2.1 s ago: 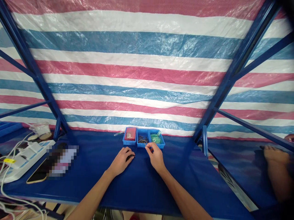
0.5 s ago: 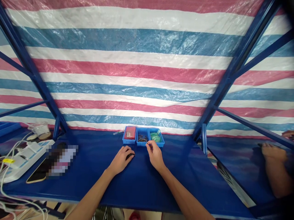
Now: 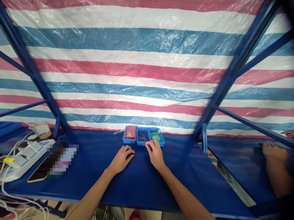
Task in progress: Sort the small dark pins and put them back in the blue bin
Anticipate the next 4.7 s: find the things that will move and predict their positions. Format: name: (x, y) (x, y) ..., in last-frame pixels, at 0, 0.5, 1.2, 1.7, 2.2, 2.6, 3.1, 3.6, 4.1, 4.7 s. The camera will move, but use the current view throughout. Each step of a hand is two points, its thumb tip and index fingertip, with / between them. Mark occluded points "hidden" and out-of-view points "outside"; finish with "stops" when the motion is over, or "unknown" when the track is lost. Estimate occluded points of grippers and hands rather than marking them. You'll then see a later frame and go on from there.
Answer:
right hand: (148, 146)/(146, 146) (148, 146)/(146, 147) (148, 145)/(147, 149) (151, 144)/(147, 144) (148, 143)/(149, 150) (147, 144)/(146, 145) (149, 142)/(146, 143) (137, 157)/(137, 159) (144, 146)/(146, 148) (146, 145)/(145, 148)

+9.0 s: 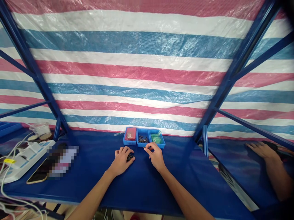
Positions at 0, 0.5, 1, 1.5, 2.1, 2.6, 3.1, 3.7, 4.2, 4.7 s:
right hand: (145, 147)/(146, 149) (147, 145)/(146, 147) (146, 145)/(148, 148) (147, 145)/(145, 146) (145, 146)/(146, 149) (145, 146)/(147, 149) (147, 145)/(146, 146) (148, 144)/(147, 147) (145, 147)/(144, 143) (138, 157)/(139, 159)

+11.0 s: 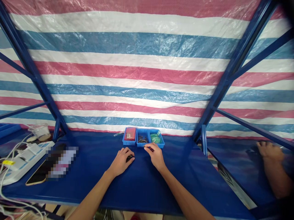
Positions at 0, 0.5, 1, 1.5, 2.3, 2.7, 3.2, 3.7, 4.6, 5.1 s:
right hand: (146, 147)/(145, 148) (145, 148)/(146, 150) (144, 150)/(142, 151) (141, 159)/(140, 157) (147, 150)/(143, 150) (149, 148)/(148, 149) (151, 145)/(148, 146) stops

